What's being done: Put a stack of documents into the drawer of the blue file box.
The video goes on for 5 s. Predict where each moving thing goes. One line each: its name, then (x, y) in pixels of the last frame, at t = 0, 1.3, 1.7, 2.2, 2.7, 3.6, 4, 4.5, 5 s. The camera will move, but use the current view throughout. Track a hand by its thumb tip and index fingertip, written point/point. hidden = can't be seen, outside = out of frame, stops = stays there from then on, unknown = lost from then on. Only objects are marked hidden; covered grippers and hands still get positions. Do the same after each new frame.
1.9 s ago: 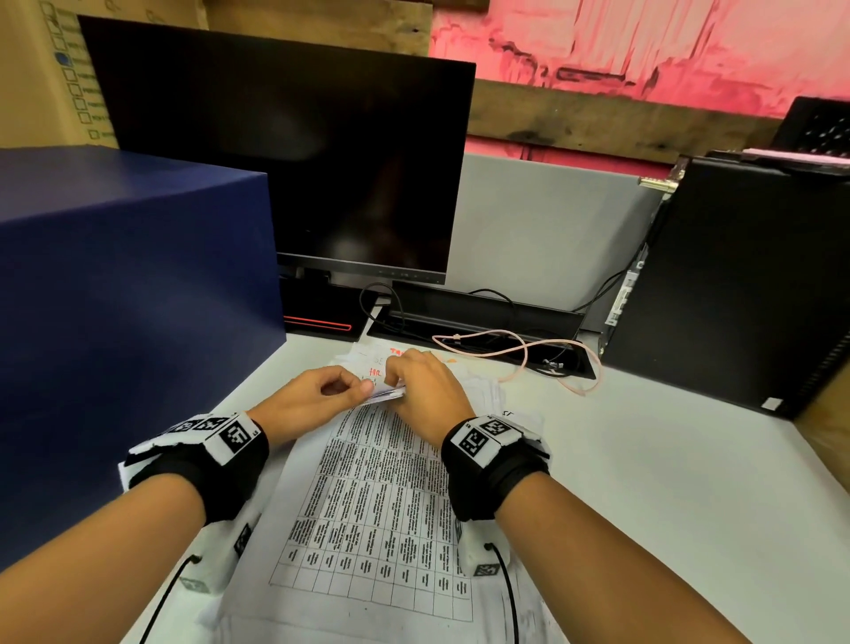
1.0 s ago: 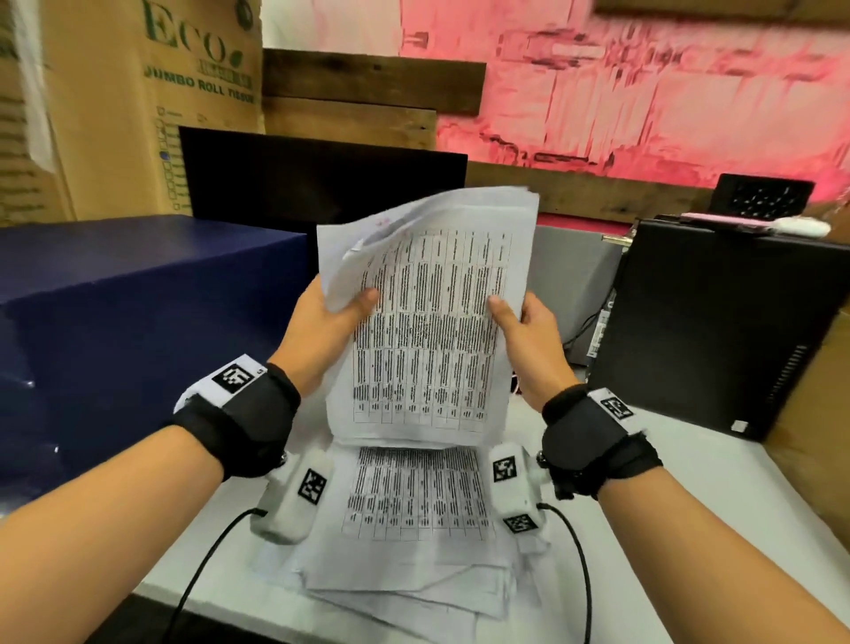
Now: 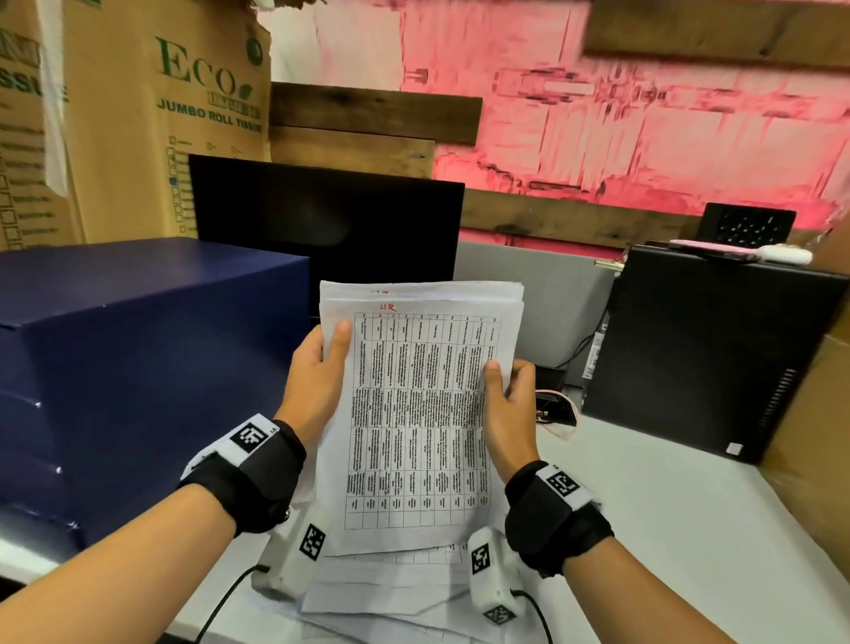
stack of printed documents marked HR: (417, 414) (407, 366) (409, 385) (409, 388) (399, 390) (246, 309) outside (61, 347) (26, 366)
left hand: (346, 321)/(364, 327) (338, 338)/(335, 326) (341, 348)/(337, 341) (334, 381)/(339, 368) (325, 383)/(334, 366) (66, 286)/(86, 289) outside outside outside
right hand: (493, 360)/(491, 365) (476, 370)/(473, 365) (462, 354)/(481, 356) (498, 374)/(505, 366) (497, 366)/(527, 336) (360, 279)/(358, 301) (148, 310)/(140, 327) (164, 288)/(158, 286) (132, 290)/(132, 286)

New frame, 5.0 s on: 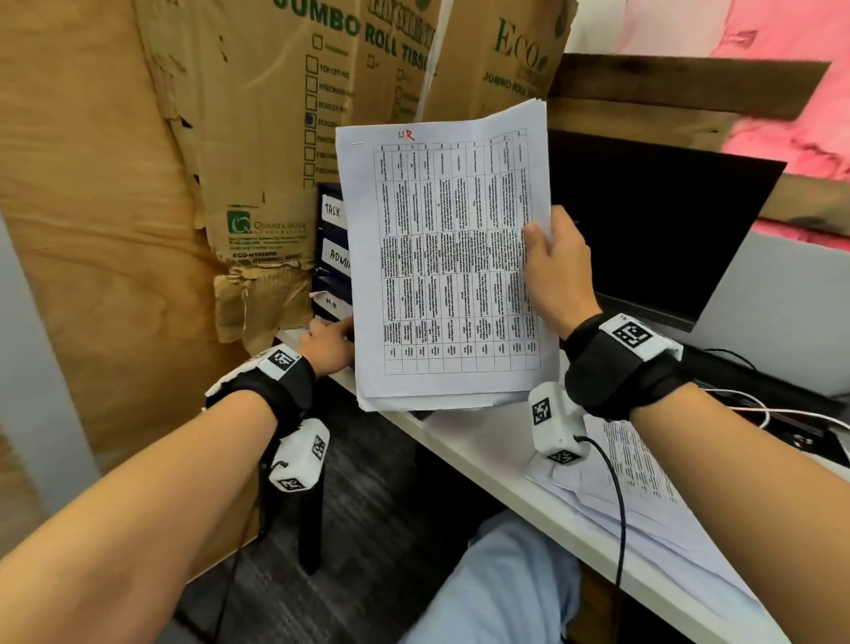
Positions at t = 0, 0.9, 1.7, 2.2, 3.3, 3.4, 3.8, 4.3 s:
stack of printed documents marked HR: (449, 263) (283, 306) (290, 334) (312, 341) hidden hidden hidden hidden
blue file box drawer labeled HR: (333, 305) (307, 397) (307, 397) (307, 397) (374, 321) (378, 321) (364, 311) (364, 311)
left hand: (353, 342)/(361, 330) (149, 361)/(213, 352) (176, 301)/(182, 306) (233, 311)/(228, 320) (367, 356)/(369, 337) (380, 360)/(375, 357) (517, 395)/(489, 418) (578, 349)/(578, 361)
right hand: (533, 222)/(524, 219) (378, 277)/(401, 254) (378, 342)/(368, 345) (362, 322)/(386, 341) (423, 357)/(436, 362) (424, 359)/(435, 364) (575, 341)/(564, 310) (751, 338)/(748, 312)

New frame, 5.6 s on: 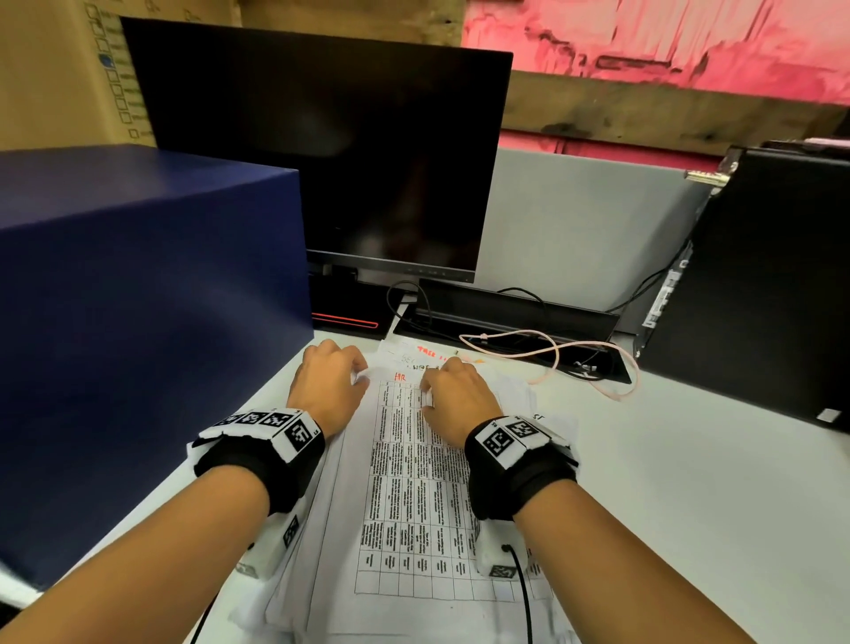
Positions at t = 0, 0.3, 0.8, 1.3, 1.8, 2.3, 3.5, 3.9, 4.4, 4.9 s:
left hand: (367, 372)/(364, 363) (400, 392)/(391, 393) (347, 366)/(356, 355) (367, 361)/(362, 361) (365, 353)/(371, 350) (395, 362)/(391, 372) (374, 376)/(357, 384) (377, 360)/(364, 386) (407, 374)/(382, 395) (420, 374)/(413, 406)
right hand: (433, 402)/(425, 379) (428, 398)/(416, 363) (391, 399)/(394, 404) (379, 400)/(396, 417) (397, 401)/(389, 401) (403, 409)/(394, 394) (436, 403)/(414, 402) (411, 402)/(414, 397) (401, 393)/(416, 359) (413, 393)/(425, 390)

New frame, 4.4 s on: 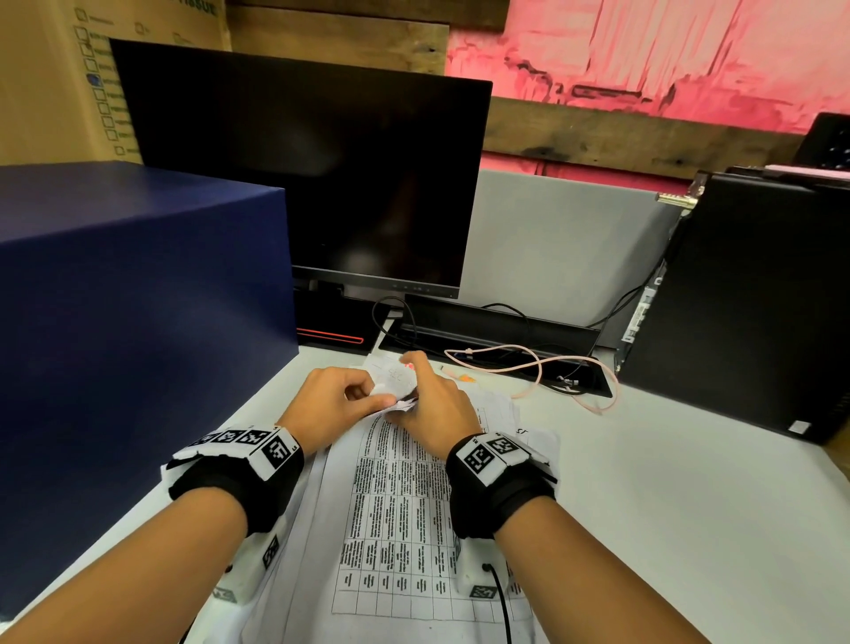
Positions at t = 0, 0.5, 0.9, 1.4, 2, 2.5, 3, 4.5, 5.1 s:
stack of printed documents marked HR: (396, 507) (394, 504) (404, 499) (450, 322) (443, 362) (426, 372) (269, 373) (160, 452) (130, 455)
left hand: (392, 389)/(367, 410) (404, 389)/(397, 421) (361, 403)/(356, 416) (354, 241)/(361, 237) (341, 313)/(360, 311) (324, 322)/(332, 313) (36, 219)/(87, 237) outside outside
right hand: (385, 408)/(401, 374) (398, 408)/(410, 404) (406, 372)/(417, 344) (549, 289)/(548, 288) (535, 347)/(541, 340) (531, 349)/(516, 358) (393, 327)/(385, 339) (227, 361)/(233, 376) (197, 358)/(198, 361)

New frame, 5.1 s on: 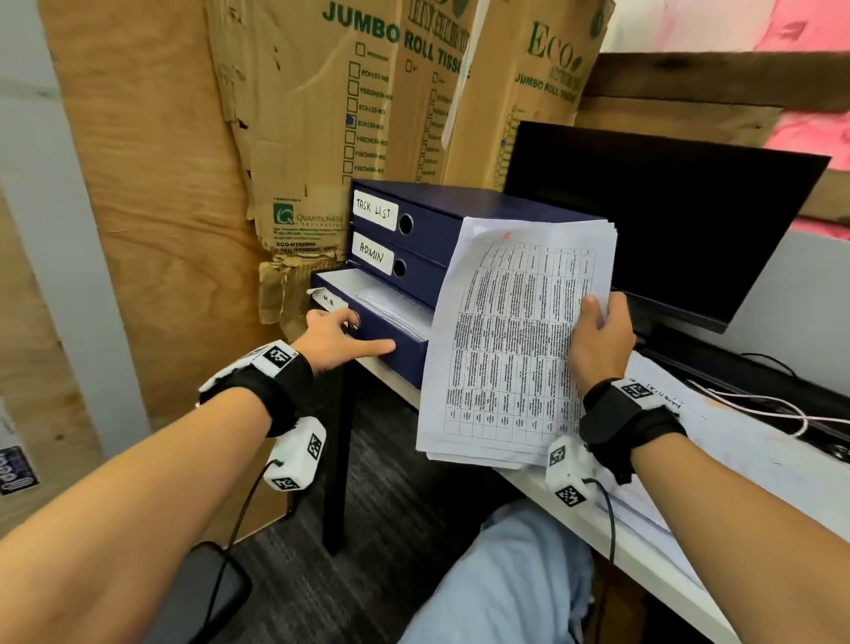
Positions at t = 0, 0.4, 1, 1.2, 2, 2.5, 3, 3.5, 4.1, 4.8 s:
stack of printed documents marked HR: (515, 343) (484, 285) (375, 244) (342, 254) (300, 308) (321, 322) (316, 321) (358, 322) hidden hidden
blue file box drawer labeled HR: (369, 321) (326, 327) (259, 432) (259, 432) (259, 432) (259, 432) (270, 374) (329, 346) (406, 311) (421, 301)
left hand: (393, 342)/(363, 335) (311, 336)/(310, 348) (257, 239)/(261, 300) (261, 274)/(257, 276) (169, 254)/(182, 274) (251, 304)/(256, 310) (216, 332)/(205, 310) (275, 333)/(249, 301) (409, 306)/(393, 301) (628, 310)/(654, 297)
right hand: (593, 294)/(584, 299) (563, 243)/(558, 257) (484, 223)/(475, 229) (457, 240)/(444, 243) (393, 302)/(397, 332) (382, 323)/(394, 331) (262, 342)/(292, 376) (378, 236)/(376, 248) (452, 210)/(445, 211) (748, 311)/(744, 290)

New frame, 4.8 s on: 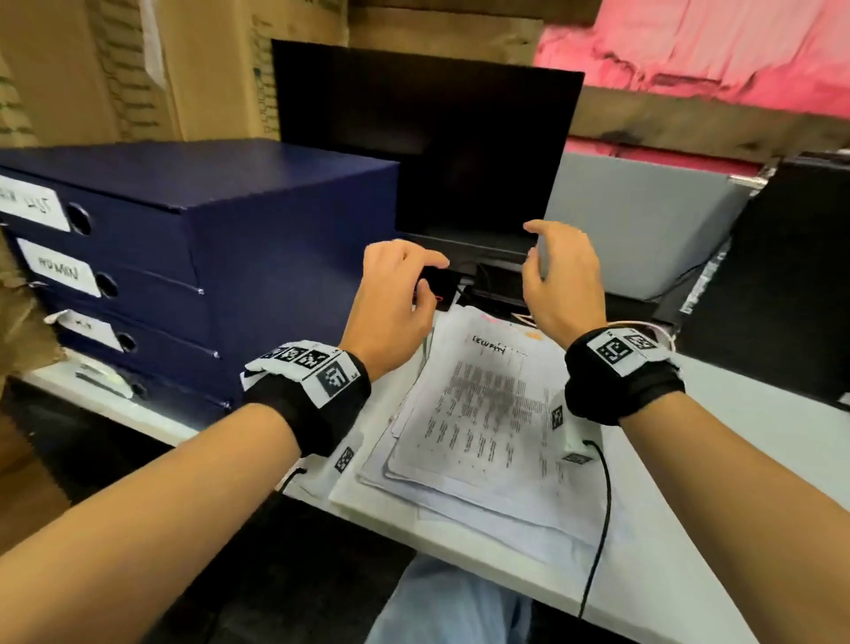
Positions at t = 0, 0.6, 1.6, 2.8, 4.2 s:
stack of printed documents marked Security: (485, 418) (485, 418) (494, 396) (505, 379) (503, 381)
left hand: (421, 281)/(444, 259) (448, 350)/(443, 330) (447, 359)/(435, 338) (447, 346)/(455, 358) (474, 319)/(468, 352)
right hand: (535, 254)/(529, 230) (475, 371)/(489, 336) (465, 363)/(483, 362) (490, 345)/(501, 322) (482, 349)/(487, 339)

